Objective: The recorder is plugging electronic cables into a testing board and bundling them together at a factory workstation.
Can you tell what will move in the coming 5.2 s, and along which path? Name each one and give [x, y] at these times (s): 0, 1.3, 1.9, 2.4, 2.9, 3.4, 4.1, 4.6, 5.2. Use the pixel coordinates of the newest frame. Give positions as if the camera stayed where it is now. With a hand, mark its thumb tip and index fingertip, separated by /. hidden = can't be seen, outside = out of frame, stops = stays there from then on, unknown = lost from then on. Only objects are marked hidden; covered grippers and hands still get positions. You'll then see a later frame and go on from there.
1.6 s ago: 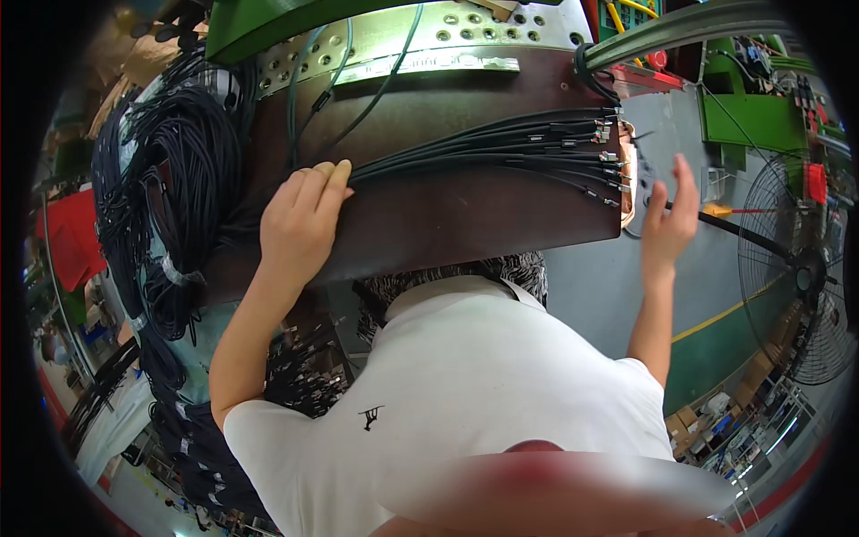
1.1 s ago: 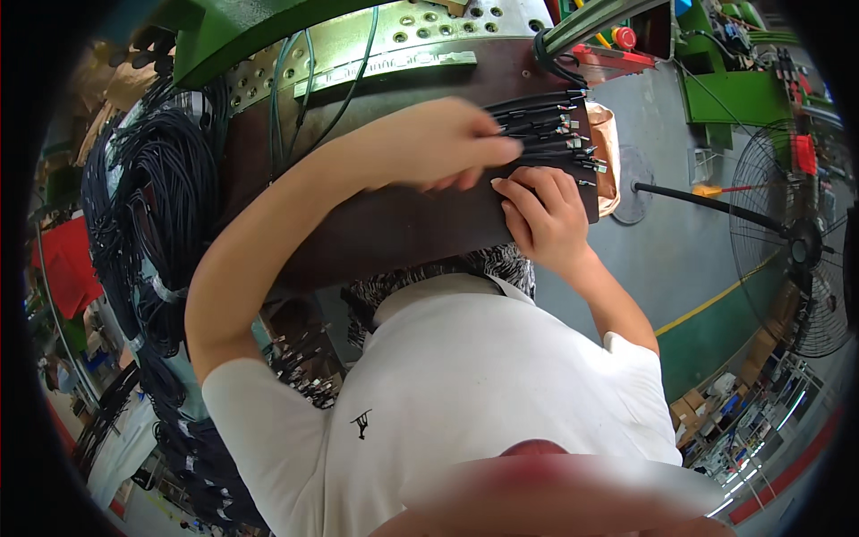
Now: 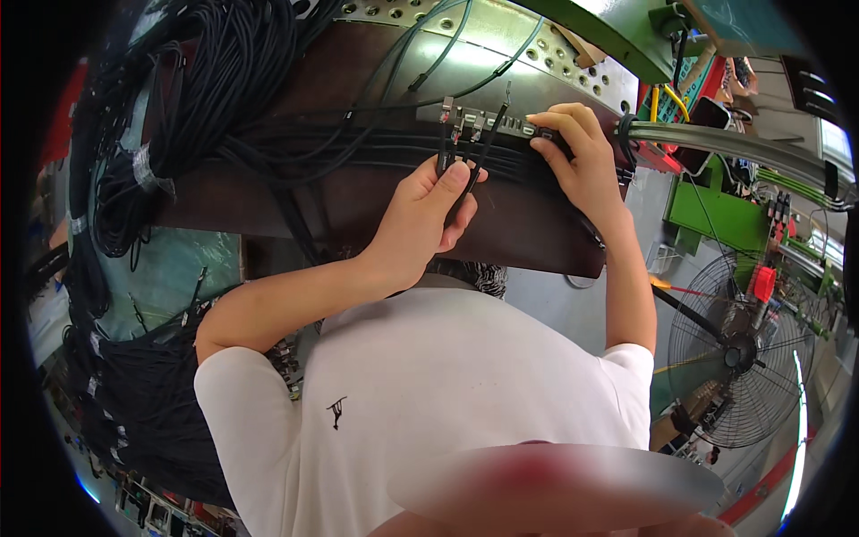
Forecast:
slotted metal fixture bar: [494, 122] [460, 123] [484, 124] [478, 121] [490, 120] stops
slotted metal fixture bar: hidden hidden hidden hidden hidden hidden hidden [565, 5] [478, 44]
bunch of black cables: [409, 81] [409, 81] [409, 81] [409, 81] [409, 81] [409, 81] [426, 70] [472, 87] [153, 44]
bunch of black cables: [459, 161] [449, 179] [469, 181] [484, 184] [515, 183] [518, 196] [501, 205] stops
black plastic molding runner: hidden hidden hidden hidden hidden hidden hidden [535, 5] [476, 60]
left hand: [461, 160]/[478, 183] [453, 167]/[473, 198] [475, 157]/[496, 198] [496, 152]/[505, 197] [528, 184]/[511, 228] [540, 192]/[517, 229] outside [511, 50]/[527, 84] [133, 30]/[142, 54]
right hand: [534, 141]/[538, 118] [480, 130]/[475, 120] [510, 149]/[505, 134] [504, 143]/[500, 127] [537, 132]/[540, 122] [559, 133]/[557, 118] [576, 39]/[570, 20] outside [516, 107]/[521, 79]

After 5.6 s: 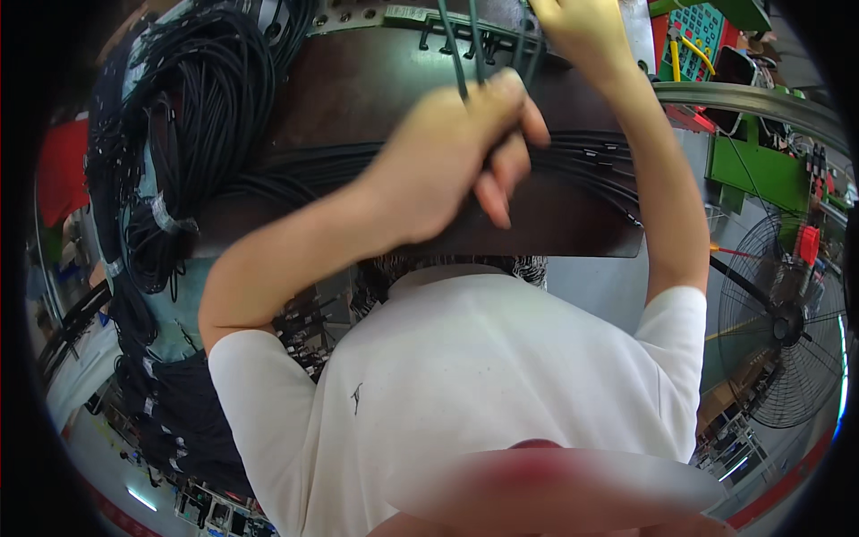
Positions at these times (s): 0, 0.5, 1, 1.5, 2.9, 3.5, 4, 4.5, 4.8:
bunch of black cables: [483, 74] [458, 32] [464, 45] stops
black plastic molding runner: [476, 43] [476, 43] [476, 43] [476, 43] [476, 43] [476, 43] [476, 43] [685, 169] hidden
left hand: [501, 79]/[539, 119] outside outside outside [321, 252]/[324, 236] [320, 240]/[322, 226] [509, 275]/[530, 239] [397, 164]/[400, 126] [419, 145]/[401, 144]
right hand: outside outside outside outside [571, 245]/[575, 235] [580, 235]/[581, 228] [554, 117]/[556, 89] [684, 177]/[691, 167] [621, 238]/[630, 223]

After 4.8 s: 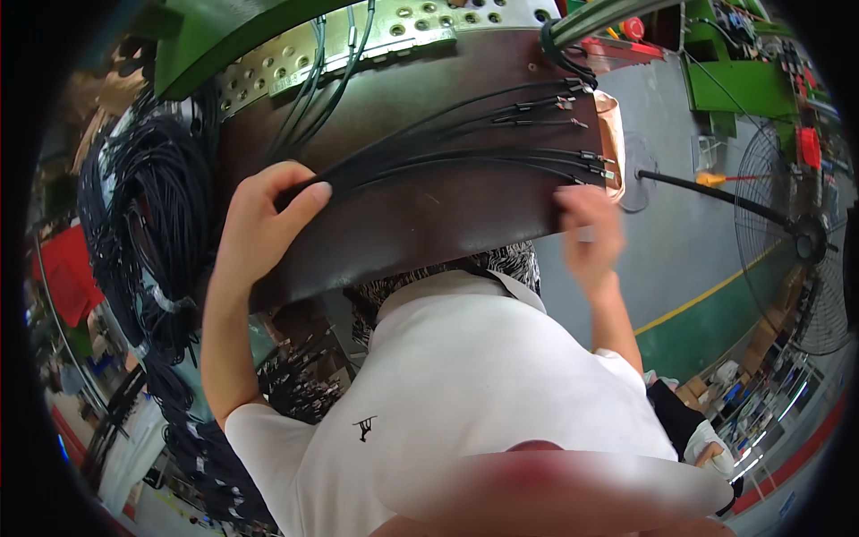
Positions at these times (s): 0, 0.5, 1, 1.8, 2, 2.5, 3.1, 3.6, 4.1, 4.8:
slotted metal fixture bar: [365, 56] [365, 56] [365, 56] [365, 56] [385, 132] [397, 129] [374, 149] [389, 132] stops
bunch of black cables: [470, 118] [599, 150] [399, 166] [373, 189] [336, 205] [355, 203] [366, 210] [364, 230] [408, 218] [413, 199]
left hand: [327, 189]/[315, 193] [582, 174]/[560, 195] [414, 189]/[429, 197] [382, 196]/[403, 201] [336, 186]/[371, 194] [341, 188]/[383, 193] [362, 182]/[402, 194] [338, 202]/[386, 231] [413, 214]/[447, 245] [441, 191]/[459, 233]
right hand: [582, 202]/[584, 183] [635, 178]/[598, 142] [402, 160]/[380, 168] [410, 108]/[381, 97] [399, 125]/[380, 118] [402, 137]/[395, 130] [401, 127]/[374, 123] [416, 126]/[408, 115] [433, 108]/[421, 102] [449, 137]/[431, 130]

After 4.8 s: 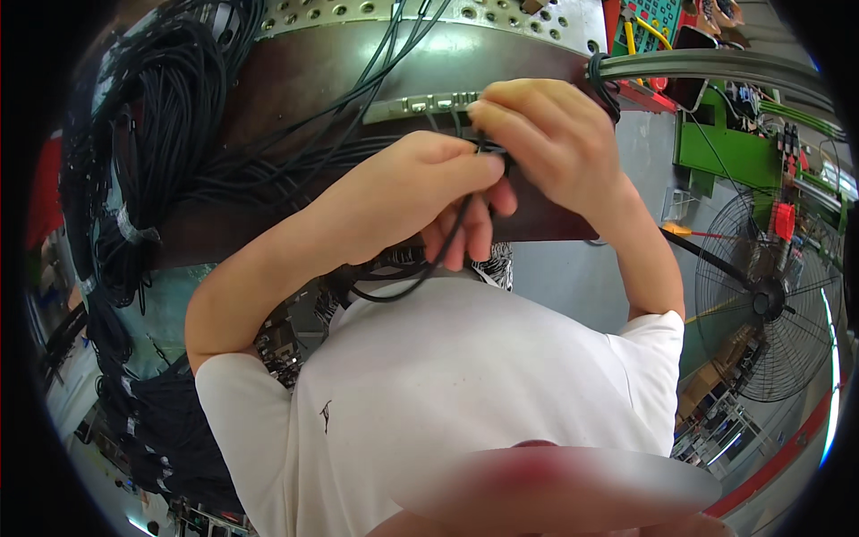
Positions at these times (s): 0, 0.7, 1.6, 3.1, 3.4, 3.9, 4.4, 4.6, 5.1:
slotted metal fixture bar: hidden hidden outside [405, 22] stops
bunch of black cables: [392, 54] [392, 54] [312, 1] hidden hidden hidden hidden hidden hidden
bunch of black cables: [476, 168] [470, 192] [470, 192] [404, 15] [422, 15] stops
black plastic molding runner: hidden hidden outside [400, 35] stops
left hand: [499, 169]/[496, 215] outside [281, 24]/[267, 74] outside outside outside [326, 144]/[340, 91] [303, 286]/[301, 270] [281, 244]/[281, 229]
right hand: [503, 126]/[495, 113] [531, 15]/outside outside outside outside outside [622, 112]/[620, 89] [584, 226]/[593, 210] [536, 230]/[539, 220]

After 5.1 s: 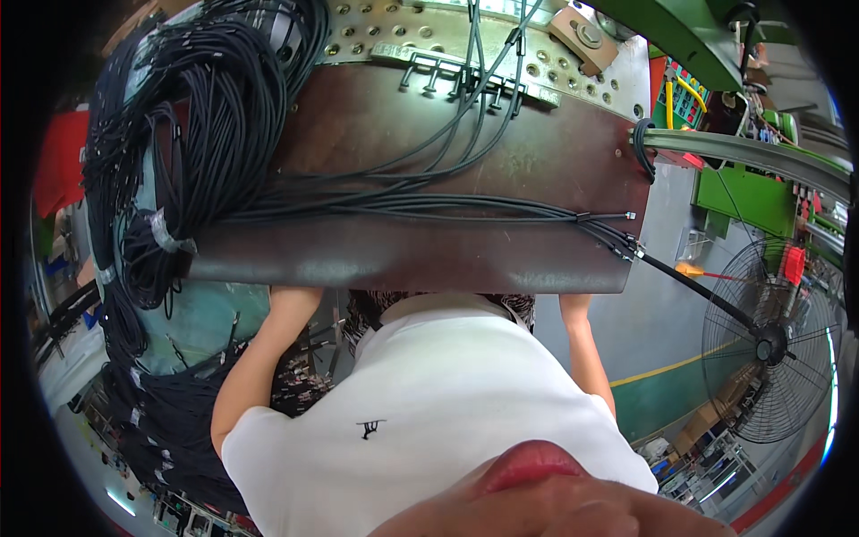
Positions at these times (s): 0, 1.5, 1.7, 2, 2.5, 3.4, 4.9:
slotted metal fixture bar: [466, 71] [531, 95] [531, 108] [536, 112] [536, 112] [514, 108] [519, 177]
bunch of black cables: [537, 211] [537, 211] [537, 211] [556, 208] [623, 221] [478, 183] [489, 222]
black plastic molding runner: [460, 85] [528, 74] [564, 86] [662, 238] hidden hidden hidden
left hand: [316, 267]/[317, 251] [445, 86]/[448, 53] [452, 144]/[435, 92] [409, 212]/[414, 188] [626, 239]/[611, 251] [483, 201]/[506, 209] [499, 197]/[507, 233]
right hand: [562, 269]/[565, 260] [541, 62]/[540, 75] [596, 100]/[598, 100] [661, 257]/[669, 246] [637, 265]/[630, 235] [536, 133]/[536, 105] [517, 209]/[521, 195]

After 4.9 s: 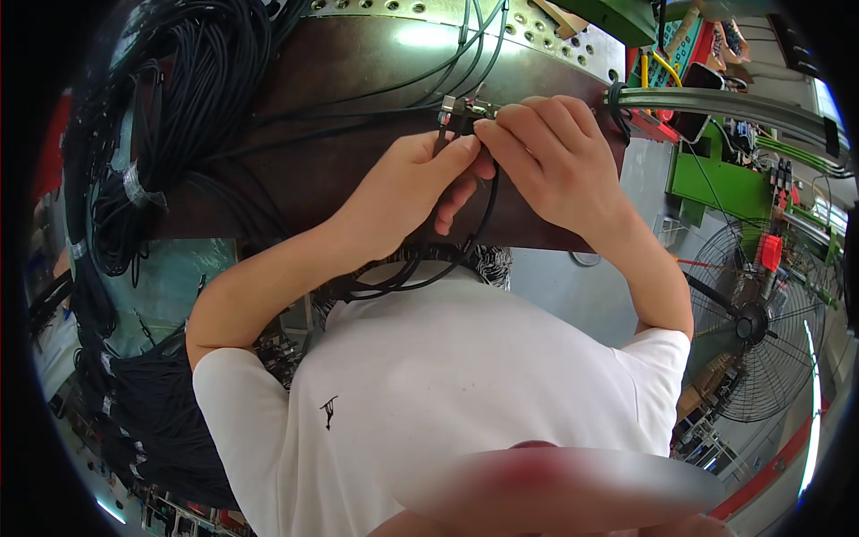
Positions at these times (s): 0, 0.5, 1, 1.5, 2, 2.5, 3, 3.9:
slotted metal fixture bar: [494, 110] [499, 111] [489, 110] [512, 117] [507, 116] [513, 118] [505, 119] [521, 118]
bunch of black cables: [463, 161] [449, 176] [473, 165] [499, 177] [511, 178] [537, 180] [508, 197] [511, 199]
left hand: [473, 135]/[481, 174] [466, 175]/[453, 210] [496, 143]/[495, 198] [516, 174]/[505, 205] [541, 155]/[520, 211] [538, 200]/[492, 214] outside [496, 25]/[519, 59]
right hand: [491, 150]/[495, 132] [528, 133]/[527, 127] [507, 120]/[510, 109] [542, 126]/[547, 122] [538, 135]/[542, 125] [559, 143]/[564, 134] [550, 142]/[555, 136] outside

